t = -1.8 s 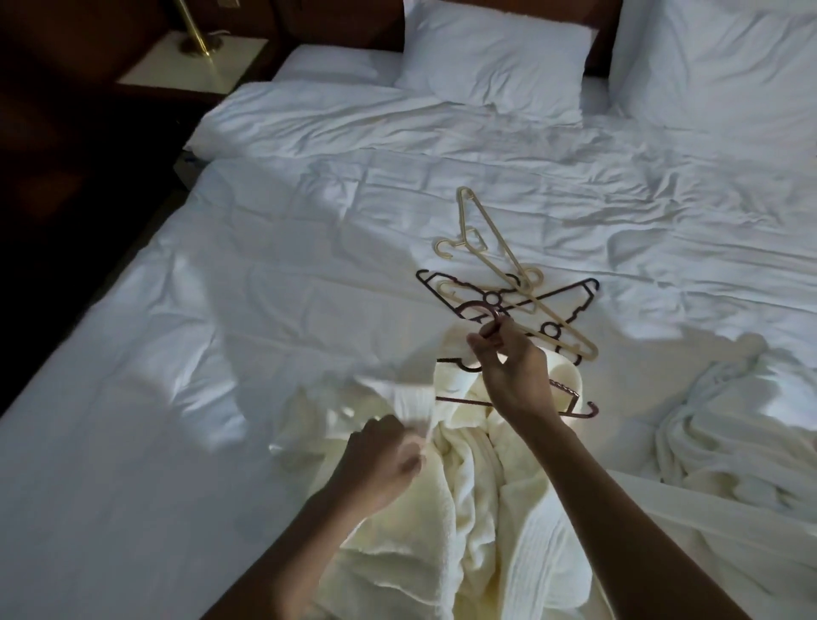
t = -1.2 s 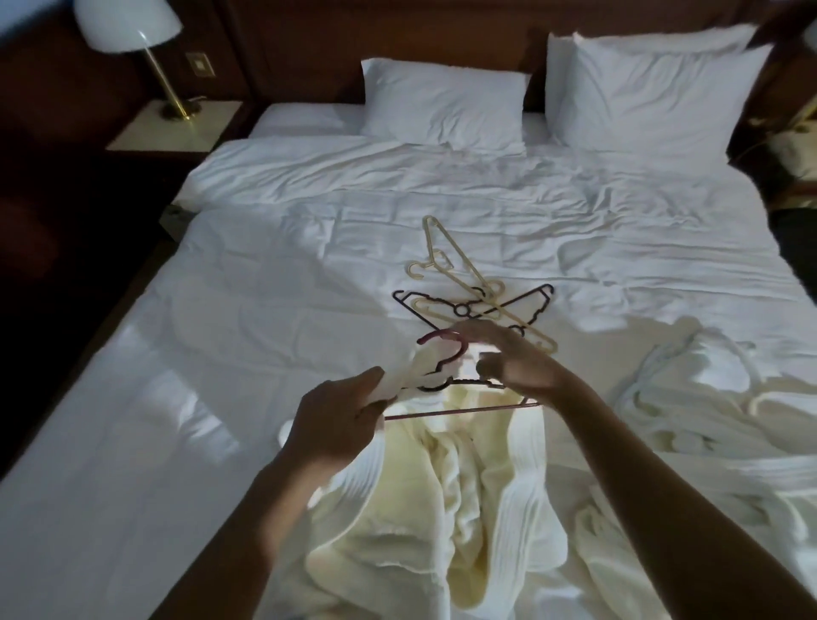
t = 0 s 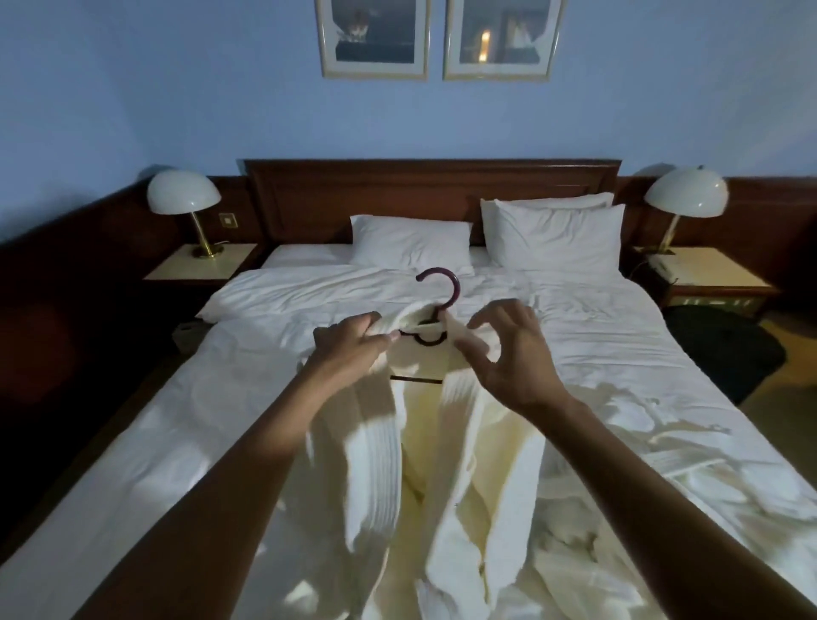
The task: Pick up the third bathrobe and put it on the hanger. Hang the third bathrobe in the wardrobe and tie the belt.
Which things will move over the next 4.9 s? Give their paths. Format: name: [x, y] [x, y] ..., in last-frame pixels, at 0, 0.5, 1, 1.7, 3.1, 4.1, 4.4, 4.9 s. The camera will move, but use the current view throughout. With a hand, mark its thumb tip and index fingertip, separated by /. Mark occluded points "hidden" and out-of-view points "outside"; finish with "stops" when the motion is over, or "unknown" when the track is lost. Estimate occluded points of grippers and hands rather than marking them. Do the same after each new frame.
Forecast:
white bathrobe with pocket logo: [428, 467] [398, 460] [395, 346] [346, 348] [175, 456] outside hidden hidden
dark red plastic hanger: [429, 340] [404, 330] [429, 148] [329, 175] [17, 304] hidden hidden hidden
white bathrobe belt: [657, 463] [657, 463] [657, 463] [657, 463] [408, 516] hidden hidden hidden
left hand: [395, 328]/[387, 338] [327, 353]/[316, 330] [304, 229]/[309, 229] [300, 215]/[272, 191] [8, 336]/[19, 363] unknown
right hand: [458, 341]/[472, 329] [429, 312]/[448, 341] [455, 153]/[473, 188] [351, 153]/[371, 166] [218, 399]/[219, 375] unknown

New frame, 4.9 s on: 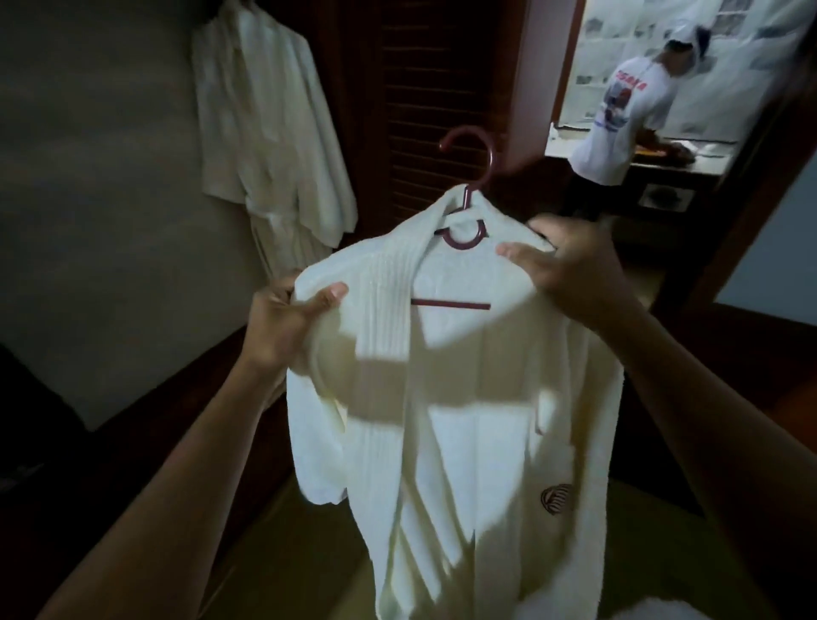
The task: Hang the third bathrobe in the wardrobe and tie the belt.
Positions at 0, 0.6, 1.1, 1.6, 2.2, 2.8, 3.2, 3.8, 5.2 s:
white bathrobe with pocket logo: [453, 409] [305, 297] [248, 221] [241, 155] [238, 154] [243, 153] [241, 148] stops
dark red plastic hanger: [462, 239] [299, 174] [233, 92] [202, 9] [198, 24] [200, 21] stops
left hand: [342, 286]/[334, 286] [214, 212]/[206, 219] [155, 117]/[142, 119] [139, 31]/[133, 33] [150, 47]/[146, 48] [172, 36]/[157, 12] [183, 4]/[186, 2] [172, 19]/[174, 3] [241, 205]/[232, 203]
right hand: [504, 241]/[528, 260] [313, 168]/[325, 176] [238, 83]/[251, 84] [213, 3]/outside [206, 16]/[210, 23] [209, 18]/[206, 8] [213, 14]/[212, 13] [232, 30]/[239, 33] [277, 187]/[292, 179]

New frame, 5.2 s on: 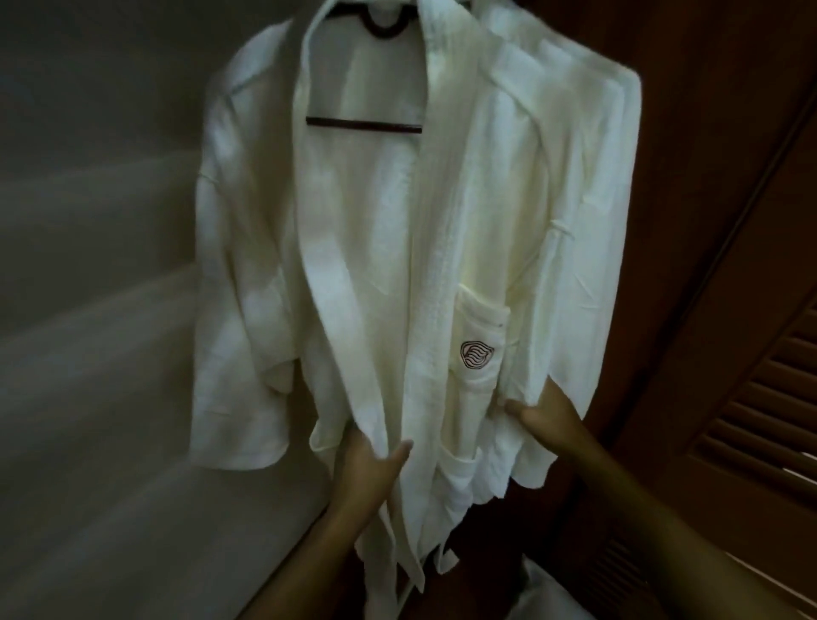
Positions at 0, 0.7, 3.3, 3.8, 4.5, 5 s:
white bathrobe with pocket logo: [383, 268] [409, 273] [413, 341] stops
white bathrobe belt: [443, 557] [443, 557] [401, 491] [428, 499] outside outside
left hand: [416, 442]/[385, 416] [399, 345]/[373, 332] unknown
right hand: [493, 398]/[509, 363] [597, 369]/[619, 334] [542, 491]/[549, 490] [592, 590]/[598, 576] [568, 615]/[565, 607] outside

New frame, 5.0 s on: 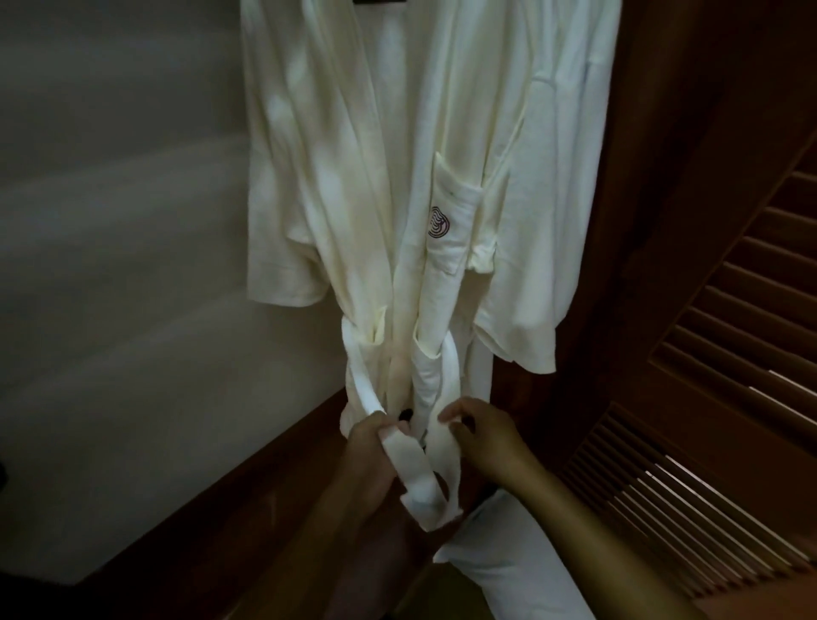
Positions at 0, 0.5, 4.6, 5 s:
white bathrobe belt: [411, 447] [392, 399] [361, 376] [353, 368]
left hand: [394, 423]/[400, 415] [375, 399]/[404, 410] [356, 395]/[371, 378] [360, 394]/[369, 375]
right hand: [456, 423]/[441, 419] [399, 417]/[408, 422] [383, 377]/[372, 371] [376, 336]/[384, 359]

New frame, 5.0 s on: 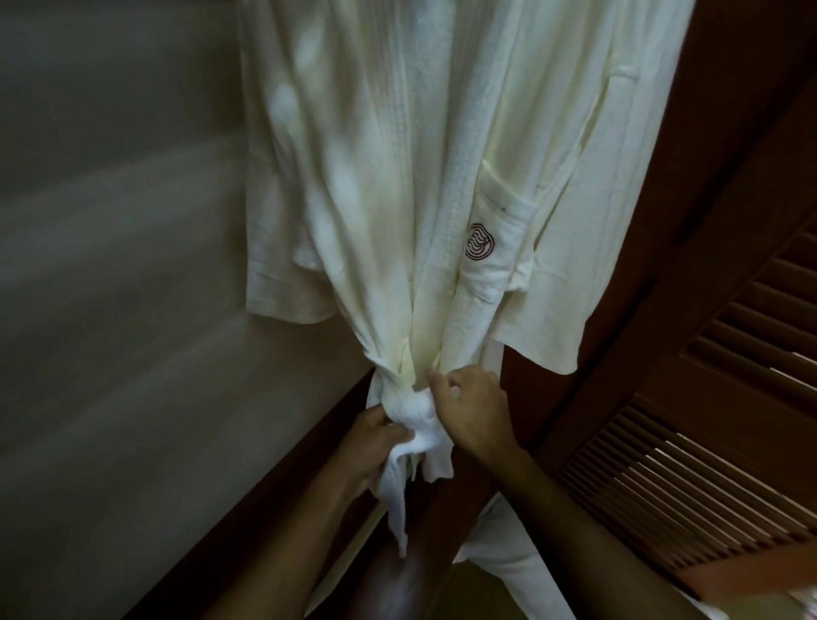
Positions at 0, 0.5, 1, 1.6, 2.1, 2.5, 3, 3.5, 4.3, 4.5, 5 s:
white bathrobe with pocket logo: [421, 224] [421, 224] [421, 224] [421, 224] [421, 224] [416, 200] [417, 203] [425, 177] [449, 145] [446, 140] [432, 159]
white bathrobe belt: [414, 412] [418, 416] [425, 392] [417, 390] [403, 395] [422, 297] [398, 324] [421, 299] stops
left hand: [414, 435]/[422, 412] [419, 446]/[422, 431] [383, 383]/[388, 384] [402, 402]/[401, 396] [389, 409]/[387, 398] [362, 297]/[357, 299] [351, 289]/[350, 284] [386, 62]/[377, 66] outside outside outside
right hand: [430, 370]/[437, 392] [426, 398]/[423, 386] [453, 367]/[448, 369] [490, 445]/[504, 425] [431, 373]/[439, 374] [516, 304]/[502, 306] [441, 398]/[454, 381] [500, 29]/outside outside outside outside

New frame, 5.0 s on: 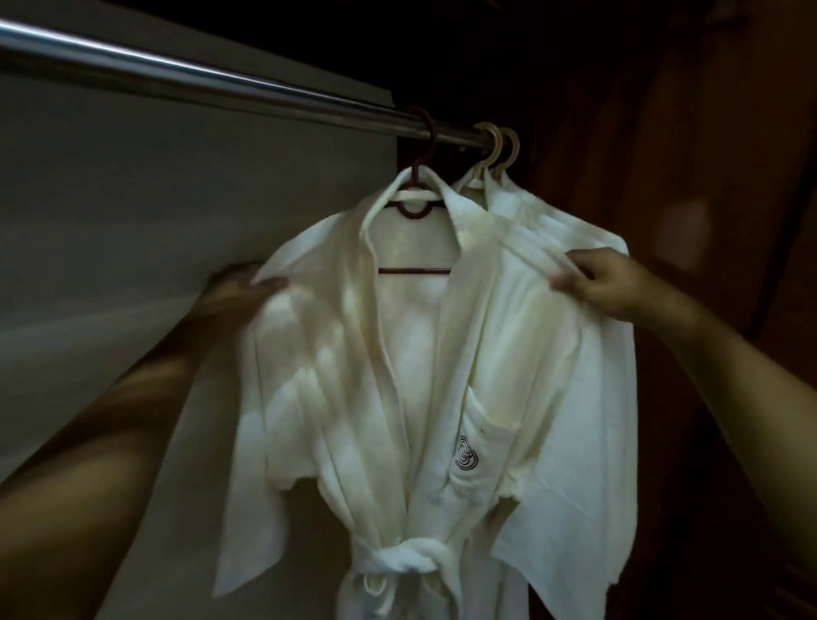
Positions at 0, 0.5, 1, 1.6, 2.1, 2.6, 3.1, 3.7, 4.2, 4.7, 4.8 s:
white bathrobe with pocket logo: [415, 415] [420, 418] [418, 424] [405, 423] [415, 411] [438, 409] [432, 406] [445, 414] [447, 400] stops
dark red plastic hanger: [415, 208] [415, 208] [415, 208] [415, 208] [415, 208] [453, 207] [450, 251] [450, 251] [450, 251] hidden hidden
left hand: [291, 277]/[281, 276] [354, 272]/[334, 249] [442, 435]/[427, 413] [449, 426]/[440, 400] [353, 262]/[332, 240] [423, 247]/[429, 181] [388, 342]/[379, 323] [393, 469]/[401, 460] outside outside unknown
right hand: [548, 275]/[555, 284] [543, 240]/[534, 225] [527, 242]/[521, 252] [496, 280]/[517, 256] [517, 266]/[537, 222] [542, 232]/[530, 212] [541, 354]/[566, 338] [639, 566]/[643, 523] outside unknown

